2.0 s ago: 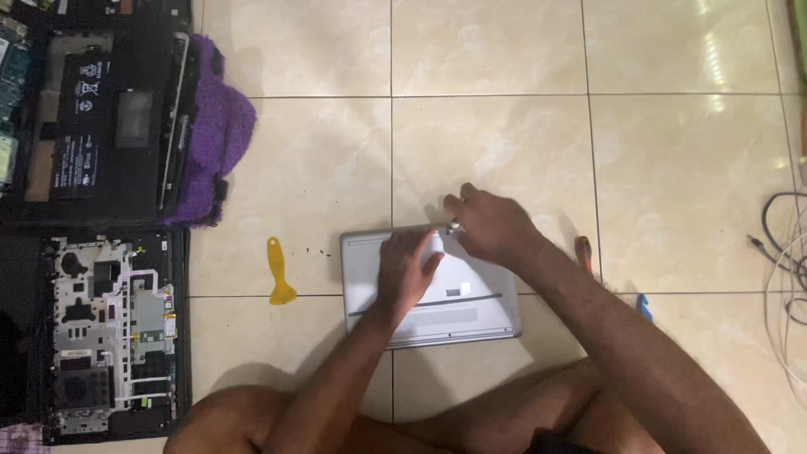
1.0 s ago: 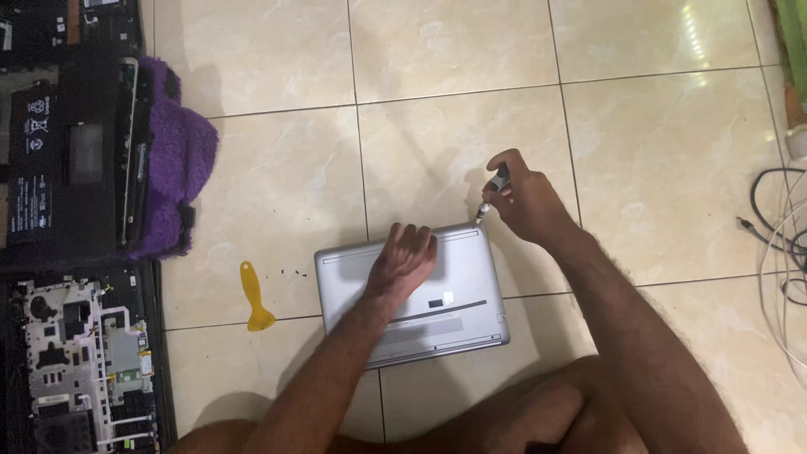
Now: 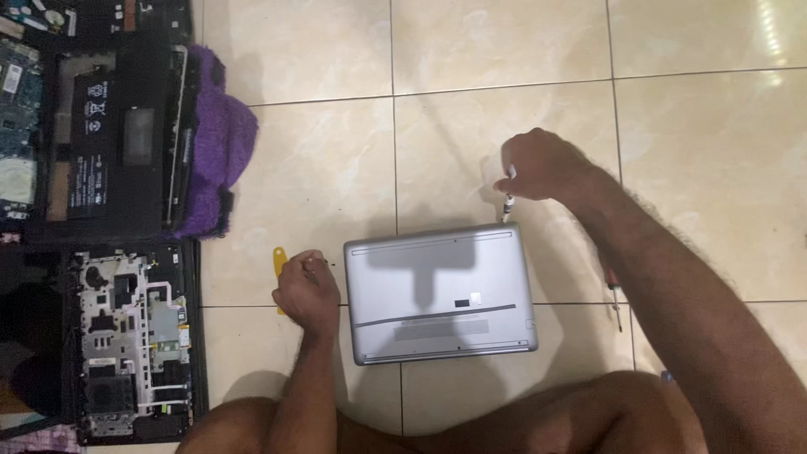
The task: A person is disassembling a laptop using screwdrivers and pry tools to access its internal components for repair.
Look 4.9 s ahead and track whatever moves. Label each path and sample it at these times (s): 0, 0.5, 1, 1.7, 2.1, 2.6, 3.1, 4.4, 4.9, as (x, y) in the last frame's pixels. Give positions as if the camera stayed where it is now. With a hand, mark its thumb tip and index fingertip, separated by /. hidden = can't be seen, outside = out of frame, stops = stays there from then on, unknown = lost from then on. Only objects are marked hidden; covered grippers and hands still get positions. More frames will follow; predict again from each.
black and white screwdriver: (509, 192) (513, 196) (514, 196) (514, 190) (510, 190) (509, 195) (439, 205) (348, 224) (342, 227)
left hand: (317, 259)/(315, 258) (325, 263)/(313, 251) (453, 296)/(430, 257) (455, 297)/(429, 262) (455, 297)/(429, 263) (445, 276)/(428, 253) (406, 252)/(403, 249) (395, 287)/(353, 260) (399, 287)/(352, 259)
right hand: (500, 182)/(508, 175) (522, 173)/(524, 179) (510, 176)/(513, 180) (517, 193)/(512, 178) (520, 193)/(504, 184) (511, 190)/(504, 190) (439, 200)/(438, 201) (346, 207)/(354, 209) (337, 208)/(343, 207)

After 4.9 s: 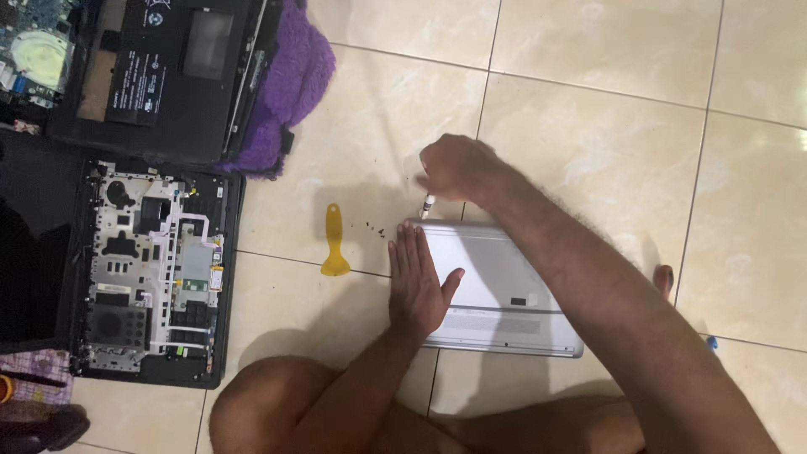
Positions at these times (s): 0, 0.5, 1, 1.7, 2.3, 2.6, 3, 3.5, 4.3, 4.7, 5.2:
silver laptop: (492, 288) (492, 288) (492, 288) (492, 288) (492, 288) (492, 288) (492, 288) (494, 284) (509, 321) (526, 354) (516, 370)
black and white screwdriver: (430, 197) (428, 196) (431, 194) (619, 193) (649, 232) stops
left hand: (465, 271)/(420, 232) (465, 270)/(422, 230) (428, 227)/(417, 215) (382, 203)/(371, 211) (375, 231)/(372, 221) (400, 231)/(399, 211) (387, 227)/(387, 223) (427, 229)/(408, 233) (496, 212)/(486, 205) (568, 268)/(562, 236) (522, 303)/(512, 231)
right hand: (427, 176)/(432, 176) (425, 179)/(426, 175) (438, 175)/(428, 174) (626, 205)/(631, 188) (603, 262)/(609, 237) (579, 275)/(597, 249) (578, 268)/(597, 247) (580, 247)/(595, 254) (541, 425)/(551, 381) (538, 383)/(539, 319) (554, 382)/(555, 312)

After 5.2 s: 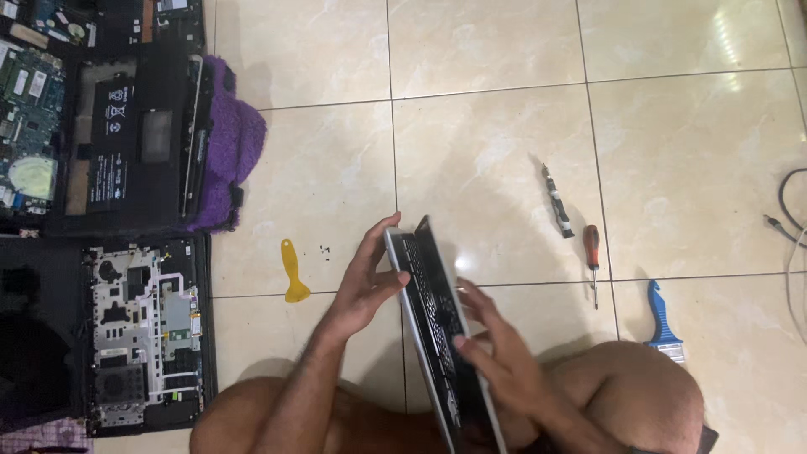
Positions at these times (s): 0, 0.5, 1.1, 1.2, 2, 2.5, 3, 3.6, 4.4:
silver laptop: (439, 338) (446, 321) (438, 318) (437, 317) (445, 319) (447, 318) (452, 322) stops
left hand: (409, 274)/(400, 219) (375, 287)/(365, 222) (382, 293)/(354, 226) (373, 295)/(350, 226) (358, 290)/(351, 238) (372, 281)/(358, 244) (372, 277)/(362, 236) (378, 289)/(360, 239) (401, 270)/(387, 225)
right hand: (456, 336)/(460, 280) (462, 318)/(453, 283) (378, 304)/(364, 230) (376, 302)/(361, 231) (348, 306)/(349, 237) (361, 312)/(341, 237) (373, 318)/(365, 228) (362, 322)/(350, 240) outside

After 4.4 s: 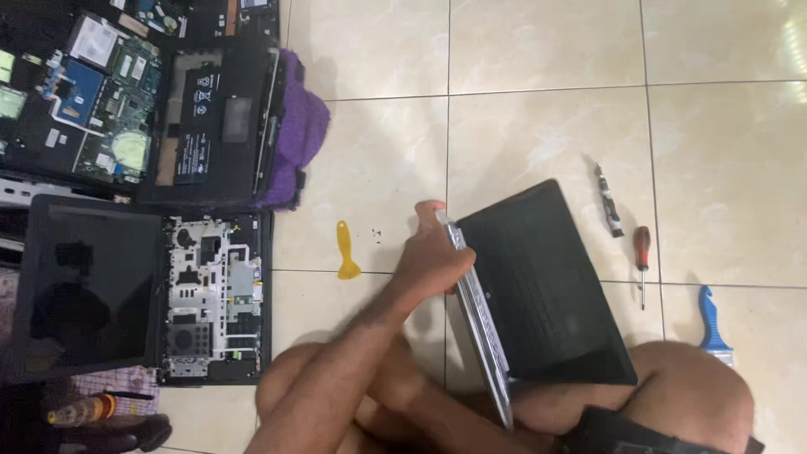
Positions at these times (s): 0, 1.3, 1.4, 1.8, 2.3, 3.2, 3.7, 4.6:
silver laptop: (504, 305) (513, 312) (509, 308) (517, 315) (521, 315) (527, 306) (519, 300) (503, 291)
yellow plastic pry tool: (345, 251) (378, 389) (382, 403) (515, 266) (518, 258) (493, 290) outside (628, 274)
left hand: (459, 256)/(445, 214) (472, 252)/(451, 211) (471, 248)/(450, 209) (478, 250)/(454, 212) (480, 249)/(457, 209) (482, 254)/(460, 213) (471, 253)/(462, 208) (431, 251)/(411, 240)
right hand: (163, 416)/(168, 400) (435, 431)/(441, 452) (411, 436)/(407, 408) (484, 281)/(495, 270) (489, 270)/(497, 255) (479, 309)/(487, 294) outside (585, 274)/(604, 257)

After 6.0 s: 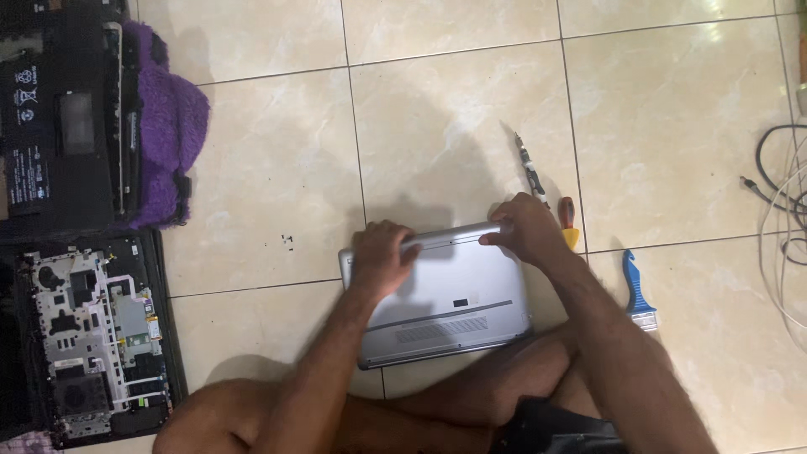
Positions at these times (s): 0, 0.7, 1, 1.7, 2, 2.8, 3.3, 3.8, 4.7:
silver laptop: (438, 296) (444, 302) (440, 304) (431, 316) (428, 317) (429, 314) (432, 315) stops
left hand: (416, 248)/(410, 235) (442, 238)/(450, 236) (431, 242)/(444, 239) (372, 272)/(390, 264) (367, 278)/(376, 273) (350, 281)/(363, 277) (345, 272)/(354, 269) (327, 304)/(334, 290) (328, 295)/(332, 290)
right hand: (484, 239)/(491, 220) (487, 251)/(498, 230) (480, 250)/(493, 231) (433, 263)/(452, 242) (381, 293)/(396, 267) (352, 305)/(367, 273) (351, 298)/(370, 275) (349, 291)/(367, 280) (320, 305)/(337, 292)

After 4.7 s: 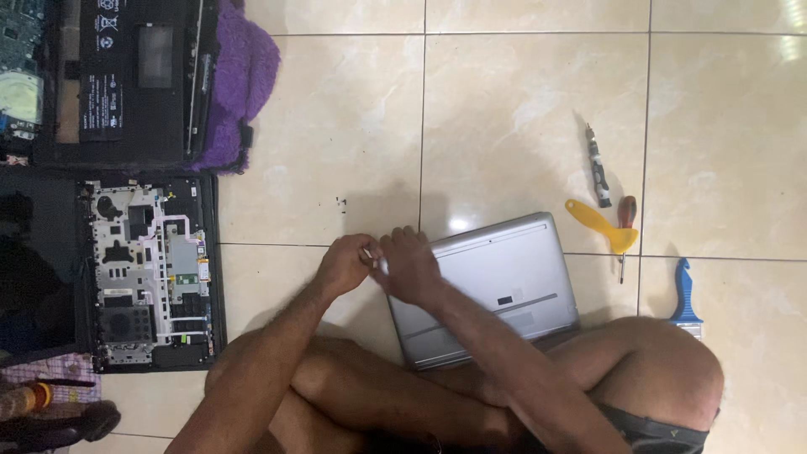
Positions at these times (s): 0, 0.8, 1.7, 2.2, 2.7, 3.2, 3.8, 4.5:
silver laptop: (482, 293) (485, 289) (483, 204) (484, 207) (477, 196) (483, 197) (489, 192) (483, 182)
left hand: (374, 258)/(379, 253) (383, 266)/(383, 253) (390, 216)/(388, 205) (393, 226)/(384, 211) (389, 223)/(387, 212) (380, 230)/(391, 217) (394, 229)/(400, 221) (399, 227)/(398, 215)
right hand: (371, 265)/(388, 255) (381, 282)/(405, 253) (377, 188)/(393, 162) (389, 195)/(389, 171) (364, 200)/(376, 180) (417, 275)/(400, 253) (430, 287)/(415, 278) (417, 278)/(413, 275)

